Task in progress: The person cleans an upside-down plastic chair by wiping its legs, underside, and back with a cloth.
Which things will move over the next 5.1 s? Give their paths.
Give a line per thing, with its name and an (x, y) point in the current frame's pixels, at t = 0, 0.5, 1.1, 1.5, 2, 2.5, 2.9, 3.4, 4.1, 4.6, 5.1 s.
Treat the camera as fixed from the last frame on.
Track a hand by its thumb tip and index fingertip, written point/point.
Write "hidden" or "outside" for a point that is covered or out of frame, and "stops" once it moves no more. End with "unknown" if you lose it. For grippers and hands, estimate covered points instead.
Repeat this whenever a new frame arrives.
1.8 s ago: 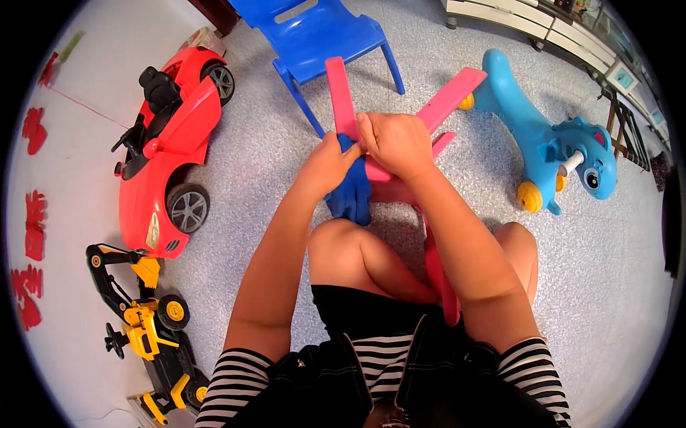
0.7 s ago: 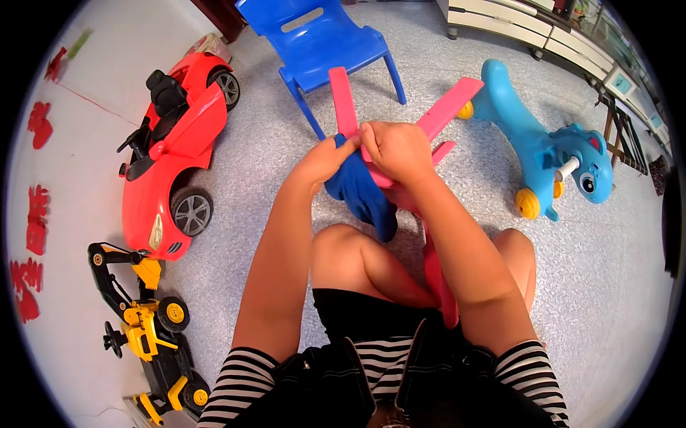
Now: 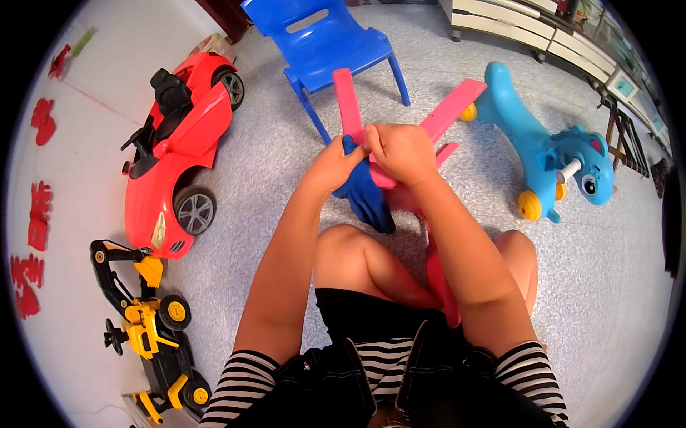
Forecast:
blue cleaning cloth: (363, 189) (369, 189) (354, 178) (362, 180) (360, 179) (356, 186) (363, 183) (368, 185) (373, 199) (376, 198) (369, 196)
left hand: (367, 137)/(365, 144) (334, 122)/(338, 142) (360, 137)/(342, 126) (360, 123)/(351, 137) (355, 134)/(358, 138) (364, 143)/(364, 139) (359, 126)/(343, 133) (383, 171)/(352, 138) (374, 166)/(346, 139) (359, 157)/(338, 142) (349, 140)/(338, 132)

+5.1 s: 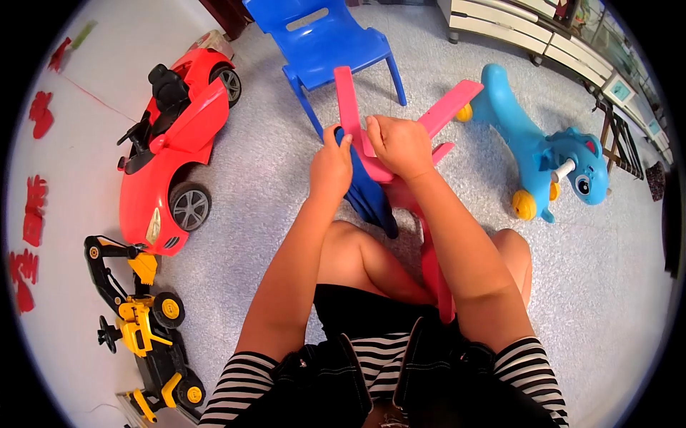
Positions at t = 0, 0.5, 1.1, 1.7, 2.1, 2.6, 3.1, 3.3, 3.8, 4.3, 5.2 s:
pink plastic chair: (399, 188) (409, 181) (406, 186) (408, 184) (383, 175) (393, 186) stops
blue cleaning cloth: (367, 193) (354, 196) (382, 191) (407, 179) (371, 210) (356, 188) (353, 185) (353, 189) (327, 201) (321, 200) (325, 190)
left hand: (348, 137)/(337, 129) (348, 180)/(353, 177) (341, 136)/(345, 150) (321, 154)/(332, 158) (370, 202)/(355, 185) (348, 173)/(324, 161) (338, 161)/(325, 162) (341, 172)/(318, 168) (296, 173)/(303, 165) (322, 162)/(327, 154) (328, 160)/(332, 167)
right hand: (367, 119)/(378, 134) (357, 207)/(359, 178) (388, 172)/(384, 151) (428, 156)/(424, 143) (367, 193)/(365, 182) (366, 136)/(378, 143) (365, 137)/(380, 145) (365, 137)/(379, 146) (369, 138)/(379, 144) (375, 148)/(378, 144) (373, 147)/(380, 146)

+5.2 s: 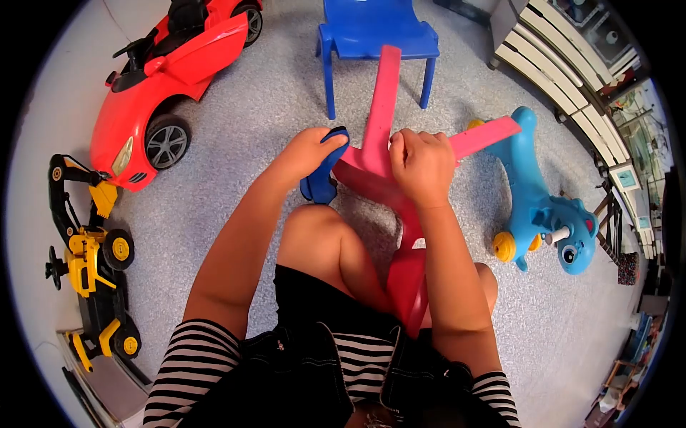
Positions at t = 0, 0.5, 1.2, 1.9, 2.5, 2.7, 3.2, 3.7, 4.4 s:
blue cleaning cloth: (324, 171) (320, 173) (313, 176) (330, 184) (324, 181) (332, 184) (328, 185) (322, 177) (324, 176)
left hand: (339, 141)/(339, 149) (341, 140)/(343, 144) (333, 141)/(341, 137) (352, 155)/(356, 138) (344, 145)/(351, 142) (350, 149)/(349, 139) (347, 150)/(351, 145) (332, 133)/(344, 140) (339, 135)/(351, 137)

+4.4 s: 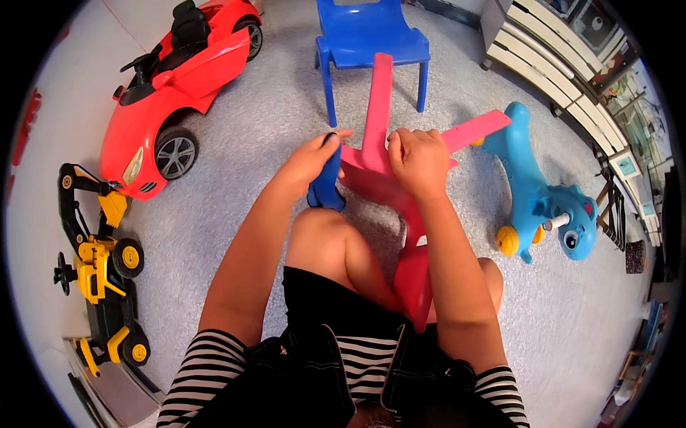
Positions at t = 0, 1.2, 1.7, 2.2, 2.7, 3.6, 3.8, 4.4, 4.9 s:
pink plastic chair: (397, 192) (396, 194) (396, 192) (397, 192) (397, 193) (397, 194) (397, 194) (397, 192) (413, 187)
blue cleaning cloth: (327, 177) (335, 178) (337, 179) (343, 186) (340, 185) (344, 188) (346, 181) (336, 184) (326, 182)
left hand: (340, 137)/(350, 139) (347, 136)/(349, 126) (341, 132)/(345, 124) (351, 141)/(351, 127) (357, 145)/(342, 129) (357, 155)/(346, 144) (355, 144)/(341, 144) (340, 138)/(347, 148) (317, 132)/(331, 142)
right hand: (397, 146)/(399, 141) (394, 140)/(400, 143) (397, 144)/(399, 138) (397, 139)/(400, 142) (393, 135)/(399, 146) (392, 143)/(399, 147) (395, 141)/(399, 142) (397, 135)/(401, 144) (479, 147)/(457, 141)

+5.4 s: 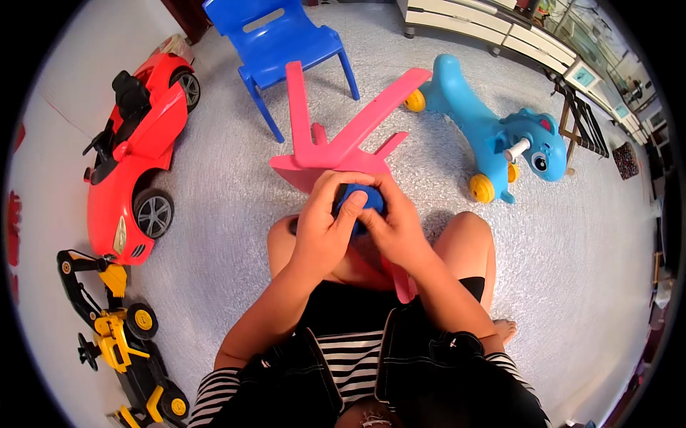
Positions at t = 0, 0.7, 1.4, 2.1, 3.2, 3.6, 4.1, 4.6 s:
blue cleaning cloth: (360, 203) (382, 213) (382, 218) (385, 213) (396, 204) (402, 216) (400, 215) (395, 199)
left hand: (364, 195)/(364, 183) (337, 130)/(332, 130) (338, 131)/(331, 138) stops
right hand: (354, 211)/(358, 174) (357, 162)/(376, 145) (359, 145)/(366, 143) (374, 139)/(374, 140) (376, 176)/(395, 172) (378, 183)/(396, 179) (387, 207)/(405, 203) (380, 181)/(399, 178)

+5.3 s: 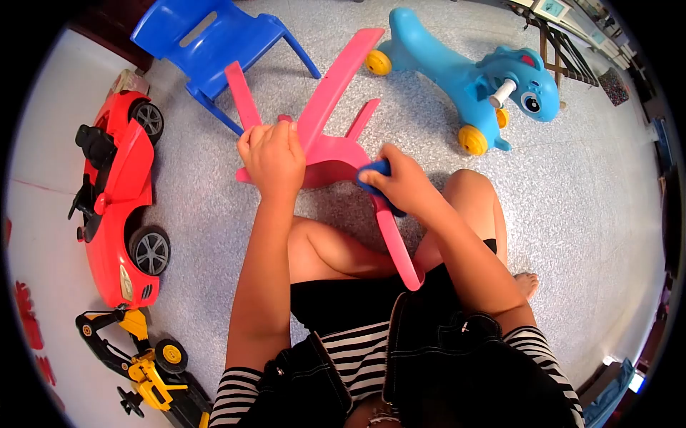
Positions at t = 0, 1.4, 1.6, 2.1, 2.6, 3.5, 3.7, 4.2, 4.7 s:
blue cleaning cloth: (377, 181) (362, 155) (347, 148) (314, 123) (384, 143) (408, 159) (416, 182) (427, 179) (418, 204)
left hand: (294, 125)/(291, 134) (295, 125)/(292, 132) (295, 124)/(292, 131) (296, 125)/(291, 134) (298, 124)/(293, 137) (296, 126)/(292, 134) (295, 126)/(291, 135) (304, 161)/(298, 146) (394, 252)/(378, 240)
right hand: (360, 175)/(381, 165) (349, 153)/(367, 145) (333, 145)/(343, 132) (312, 125)/(317, 116) (317, 133)/(320, 126) (406, 122)/(410, 126) (412, 133)/(414, 139) (429, 142)/(430, 145) (409, 193)/(410, 189)

